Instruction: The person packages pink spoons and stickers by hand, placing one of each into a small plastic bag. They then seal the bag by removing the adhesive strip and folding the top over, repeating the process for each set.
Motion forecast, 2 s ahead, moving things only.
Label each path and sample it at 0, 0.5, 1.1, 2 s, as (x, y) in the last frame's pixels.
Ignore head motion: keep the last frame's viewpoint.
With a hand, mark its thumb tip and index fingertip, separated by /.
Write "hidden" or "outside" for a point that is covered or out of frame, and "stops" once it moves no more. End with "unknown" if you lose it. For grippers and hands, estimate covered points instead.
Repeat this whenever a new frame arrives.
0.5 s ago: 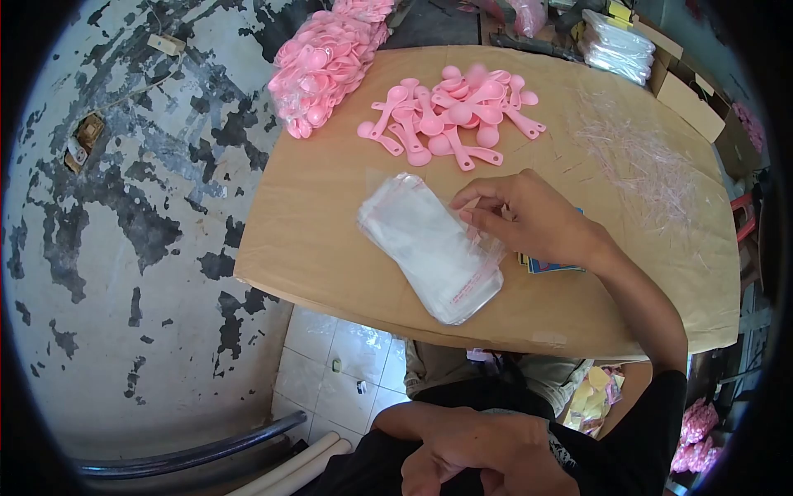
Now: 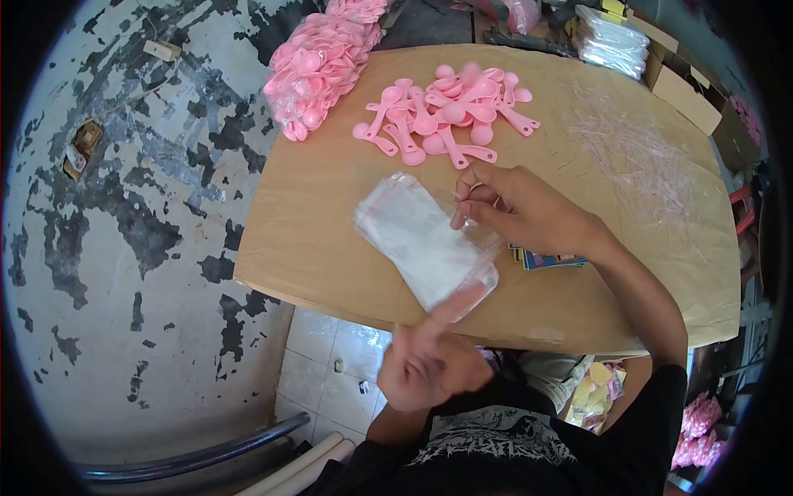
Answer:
single clear plastic bag: (444, 232) (483, 179) (413, 210) (418, 240)
left hand: (381, 331)/(475, 297) (439, 295)/(438, 265) (416, 263)/(421, 227) (450, 240)/(449, 196)
right hand: (470, 210)/(468, 202) (504, 138)/(496, 139) (465, 219)/(457, 219) (486, 227)/(477, 224)

